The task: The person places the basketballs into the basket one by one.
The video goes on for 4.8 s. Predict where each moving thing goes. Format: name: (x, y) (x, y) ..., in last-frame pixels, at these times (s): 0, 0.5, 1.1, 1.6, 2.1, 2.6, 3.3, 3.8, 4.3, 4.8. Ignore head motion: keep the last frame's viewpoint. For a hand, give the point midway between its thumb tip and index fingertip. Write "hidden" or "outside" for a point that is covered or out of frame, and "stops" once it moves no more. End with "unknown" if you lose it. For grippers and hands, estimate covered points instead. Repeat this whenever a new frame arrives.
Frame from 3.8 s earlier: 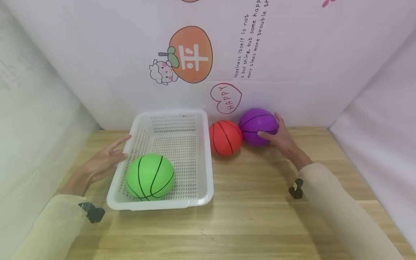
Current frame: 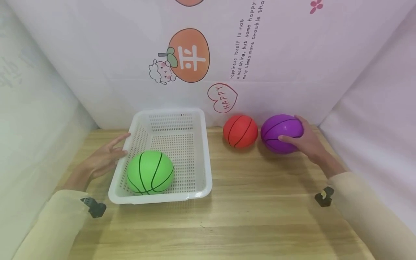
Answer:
purple basketball: (282, 134) (283, 137) (280, 138) (278, 137) (270, 135) (262, 131) (253, 128) (242, 127) (230, 127) (218, 126)
right hand: (293, 125) (294, 127) (290, 129) (288, 127) (280, 126) (271, 122) (261, 118) (250, 117) (236, 119) (224, 117)

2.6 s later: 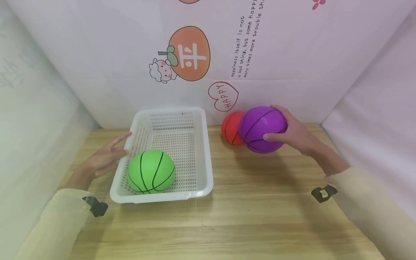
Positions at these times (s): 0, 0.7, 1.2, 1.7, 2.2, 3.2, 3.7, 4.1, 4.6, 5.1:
purple basketball: (263, 129) (254, 126) (244, 125) (231, 126) (220, 125) (200, 122) (190, 122) (185, 121) (176, 119) (171, 121)
right hand: (273, 120) (263, 116) (251, 116) (238, 117) (226, 116) (206, 111) (193, 111) (188, 111) (179, 109) (173, 111)

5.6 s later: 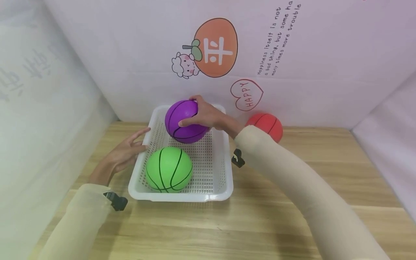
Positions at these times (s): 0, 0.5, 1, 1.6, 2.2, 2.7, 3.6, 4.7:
purple basketball: (187, 121) (183, 124) (178, 125) (177, 127) (177, 127) (177, 129) stops
right hand: (189, 111) (184, 115) (178, 116) (176, 118) (177, 118) (179, 115) (200, 117) (225, 120)

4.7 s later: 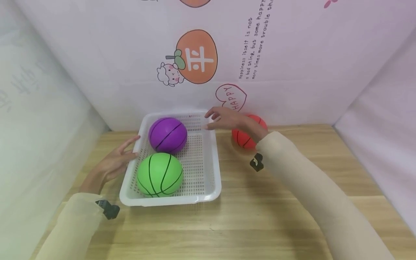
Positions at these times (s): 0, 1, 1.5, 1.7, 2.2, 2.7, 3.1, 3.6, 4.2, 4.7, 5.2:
right hand: (209, 123) (228, 120) (240, 116) (245, 116) (258, 117) (273, 118) (278, 123) (282, 126) (279, 130) (274, 131) (267, 129)

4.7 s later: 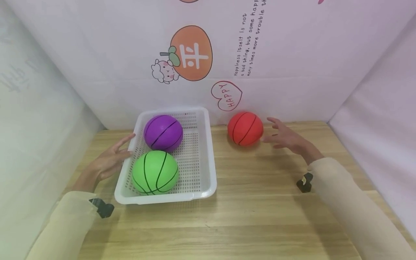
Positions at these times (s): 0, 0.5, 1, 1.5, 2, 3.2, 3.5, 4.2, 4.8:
right hand: (269, 128) (263, 126) (258, 124) (255, 122) (251, 120) (246, 125) stops

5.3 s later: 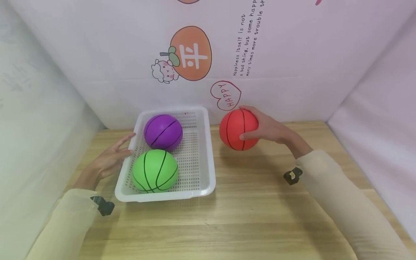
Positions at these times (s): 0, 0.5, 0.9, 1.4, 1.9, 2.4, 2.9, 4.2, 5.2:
red basketball: (239, 130) (234, 123) (228, 122) (216, 121) (204, 124) (193, 128) (188, 131) (184, 139) (182, 140)
right hand: (243, 123) (238, 116) (231, 115) (220, 114) (207, 117) (196, 120) (191, 123) (185, 133) (186, 137)

